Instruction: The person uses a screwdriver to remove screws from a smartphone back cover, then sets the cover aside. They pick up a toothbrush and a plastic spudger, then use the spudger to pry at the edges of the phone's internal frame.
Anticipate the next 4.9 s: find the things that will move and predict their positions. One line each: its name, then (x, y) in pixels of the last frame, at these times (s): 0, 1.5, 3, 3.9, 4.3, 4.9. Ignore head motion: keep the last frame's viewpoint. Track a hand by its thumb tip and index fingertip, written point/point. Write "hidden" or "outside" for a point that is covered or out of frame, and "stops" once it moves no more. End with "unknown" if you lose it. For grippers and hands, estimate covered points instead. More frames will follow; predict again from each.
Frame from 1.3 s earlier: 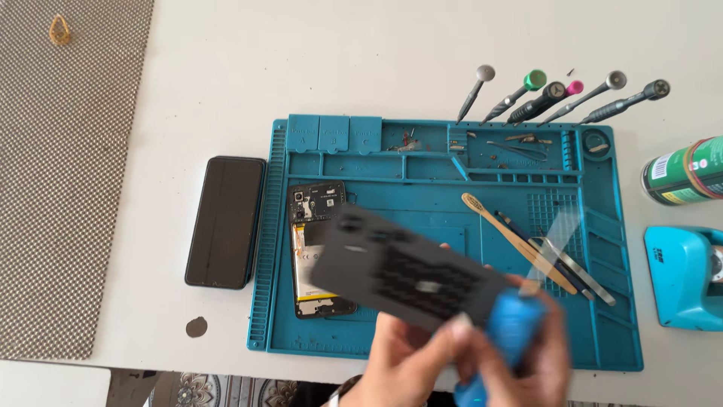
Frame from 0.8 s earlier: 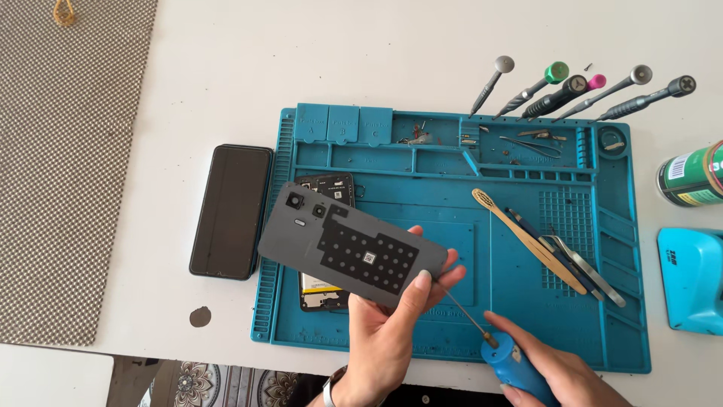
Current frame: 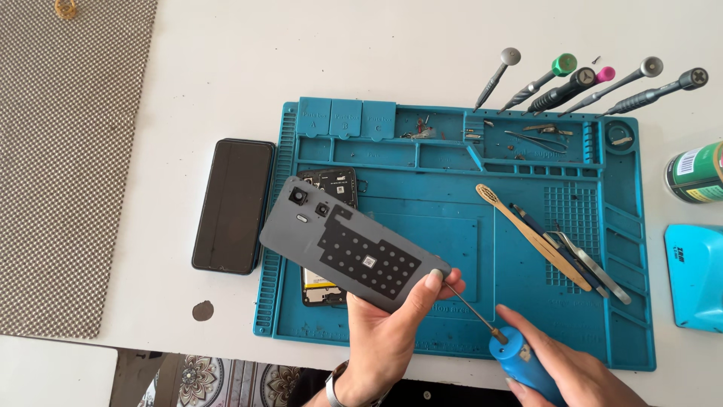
black phone back cover: (355, 246) (423, 256) (416, 285) (418, 293) stops
blue electric screwdriver tool: (528, 367) (577, 354) (586, 377) (592, 358) (592, 343) (599, 352)
left hand: (433, 275)/(441, 271) (470, 311)/(474, 306) (461, 304)/(457, 296) (459, 307)/(460, 296) (461, 306)/(462, 295) (452, 294)/(452, 282)
right hand: (514, 381)/(510, 312) (563, 383)/(539, 302) (569, 398)/(535, 325) (586, 391)/(544, 307) (583, 365)/(545, 283) (591, 378)/(549, 301)

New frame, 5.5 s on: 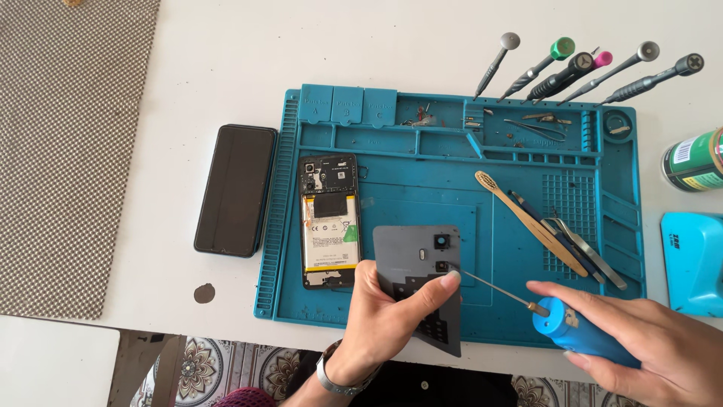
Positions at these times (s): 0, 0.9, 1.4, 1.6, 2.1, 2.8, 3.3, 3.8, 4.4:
black phone back cover: (418, 285) (422, 289) (421, 284) (425, 304) (433, 328) (421, 314) (418, 320) (406, 340) (408, 355)
blue electric screwdriver tool: (585, 333) (585, 316) (613, 336) (607, 330) (600, 334) (563, 341) (569, 335) (586, 347) (591, 278)
left hand: (452, 279)/(450, 281) (454, 284)/(452, 287) (451, 279)/(447, 264) (449, 280)/(454, 277) (446, 282)/(446, 262) (427, 271)/(431, 266) (435, 280)/(438, 279) (438, 306)/(429, 326) (444, 354)/(446, 351)
right hand: (577, 358)/(532, 287) (574, 345)/(538, 270) (602, 363)/(564, 281) (596, 359)/(561, 280) (591, 360)/(549, 284) (556, 367)/(520, 292) (565, 360)/(524, 283) (582, 370)/(531, 296) (580, 302)/(561, 235)

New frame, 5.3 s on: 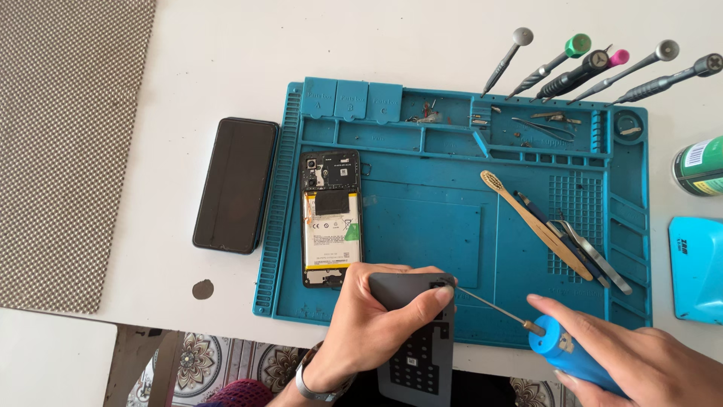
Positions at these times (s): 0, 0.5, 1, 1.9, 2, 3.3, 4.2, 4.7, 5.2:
black phone back cover: (416, 337) (422, 336) (443, 294) (420, 255) (413, 253) (419, 224) stops
blue electric screwdriver tool: (578, 356) (601, 279) (616, 244) (626, 244) stops
opened smartphone with exposed battery: (331, 219) (331, 219) (331, 219) (331, 219) (331, 219) (331, 219) (328, 241) (315, 265) (309, 266)
left hand: (443, 296)/(447, 293) (443, 292)/(452, 296) (421, 269)/(416, 218) (378, 271)/(378, 218) (370, 264)/(375, 219) (275, 255)/(292, 261) (325, 266)/(315, 219) (300, 276)/(310, 233) (291, 273)/(309, 237)
right hand: (570, 378)/(541, 306) (575, 302)/(582, 230) (581, 254)/(615, 211) (401, 312)/(397, 310) (394, 315)/(386, 310) (386, 260)/(435, 199) (315, 306)/(365, 207) (405, 271)/(463, 184) (423, 267)/(421, 175)

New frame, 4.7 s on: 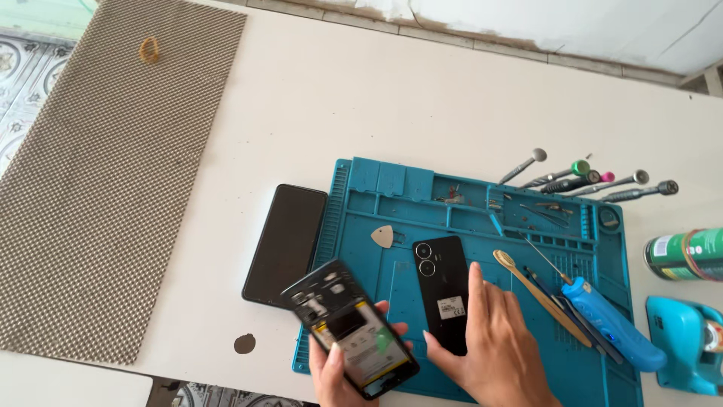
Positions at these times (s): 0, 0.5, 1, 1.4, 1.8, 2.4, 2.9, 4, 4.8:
black phone back cover: (445, 294) (447, 295) (460, 301) (460, 301) (461, 300) (455, 299) (455, 300) (461, 233) (382, 200)
opened smartphone with exposed battery: (350, 330) (344, 331) (347, 327) (347, 324) (342, 325) (347, 323) (363, 316) (367, 361) (347, 356)
small black SIM tray: (402, 240) (402, 240) (402, 244) (452, 283) (430, 199) stops
left hand: (344, 341)/(344, 300) (335, 338)/(342, 303) (337, 339)/(345, 300) (338, 338)/(345, 300) (334, 340)/(339, 303) (339, 339)/(343, 301) (343, 336)/(357, 289) (350, 339)/(392, 365) (316, 331)/(365, 311)
right hand: (430, 337)/(479, 262) (447, 334)/(445, 252) (396, 249)/(404, 239) (460, 290)/(469, 285) (476, 359)/(490, 293) (488, 348)/(474, 320) (479, 342)/(471, 295) (489, 281)/(477, 227) (416, 235)/(412, 181)

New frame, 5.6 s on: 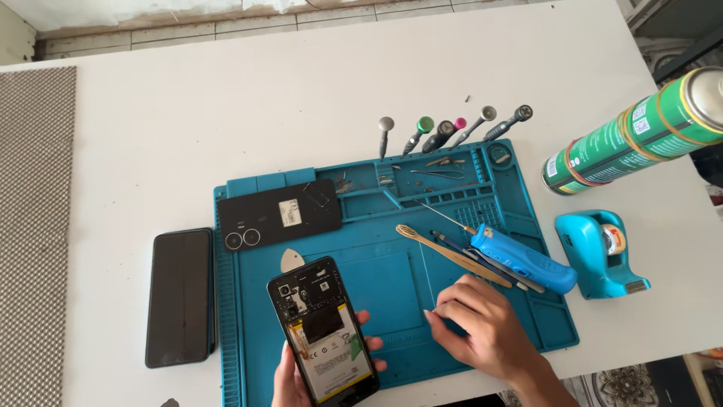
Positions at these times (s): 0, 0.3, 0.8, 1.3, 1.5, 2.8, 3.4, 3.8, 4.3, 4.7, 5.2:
black phone back cover: (280, 215) (280, 215) (280, 215) (280, 215) (280, 215) (280, 215) (280, 215) (280, 215) (280, 215) (285, 213) (286, 235)
blue electric screwdriver tool: (523, 259) (523, 259) (522, 248) (456, 288) (460, 283) (465, 298) stops
opened smartphone with exposed battery: (323, 333) (325, 341) (319, 340) (294, 321) (296, 320) (319, 336) stops
small black SIM tray: (317, 194) (317, 194) (317, 194) (317, 194) (317, 194) (317, 194) (317, 194) (317, 194) (317, 194) (323, 215) (330, 239)
silver curved tweezers: (511, 272) (511, 272) (511, 272) (511, 272) (511, 272) (514, 249) (494, 253) hidden hidden hidden hidden
right hand: (429, 317)/(443, 318) (454, 288)/(461, 284) (494, 252)/(524, 224) (439, 304)/(445, 270) (441, 307)/(452, 266) (498, 250)/(497, 231) (483, 256)/(462, 213) (464, 235)/(458, 214) (425, 243)/(425, 203) (327, 240)/(320, 180) (328, 236)/(322, 196)

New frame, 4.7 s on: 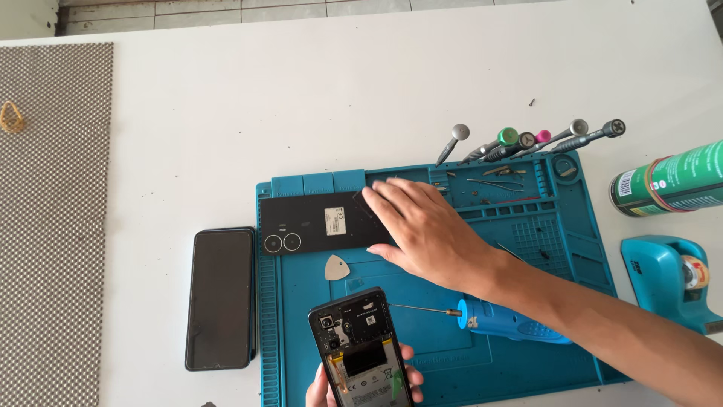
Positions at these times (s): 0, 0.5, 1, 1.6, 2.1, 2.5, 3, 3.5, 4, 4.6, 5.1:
black phone back cover: (324, 222) (321, 243) stops
blue electric screwdriver tool: (511, 322) (511, 322) (511, 322) (511, 322) (511, 322) (511, 322) (511, 322) (511, 322) (511, 322) (529, 358) (530, 361)
opened smartphone with exposed battery: (363, 356) (362, 356) (361, 354) (362, 351) (363, 352) (364, 353) (359, 357) (364, 353) (380, 354) (375, 373) (389, 377)
small black SIM tray: (367, 224) (368, 250) stops
teal compartment lid: (349, 181) (349, 181) (345, 189) (342, 168) (344, 178) (346, 185) (347, 194) stops
teal compartment lid: (288, 185) (288, 185) (288, 185) (288, 185) (288, 185) (283, 190) (280, 168) (287, 201) stops
left hand: (328, 356)/(372, 318) (326, 355)/(372, 319) (325, 353)/(371, 318) (326, 349)/(373, 317) (326, 348)/(374, 314) (325, 350)/(375, 318) (318, 355)/(371, 318) (323, 351)/(374, 317) (352, 360)/(397, 327) (369, 371)/(409, 360) (373, 379)/(420, 360)
right hand: (370, 255)/(368, 192) (371, 251)/(367, 208) (350, 212)/(345, 186) (346, 185)/(328, 168) (317, 184)/(323, 182) (290, 206)/(278, 186) (271, 168)/(273, 170) (385, 249)/(364, 223) (577, 306)/(588, 275) (549, 393)/(586, 369) (540, 398)/(565, 345)

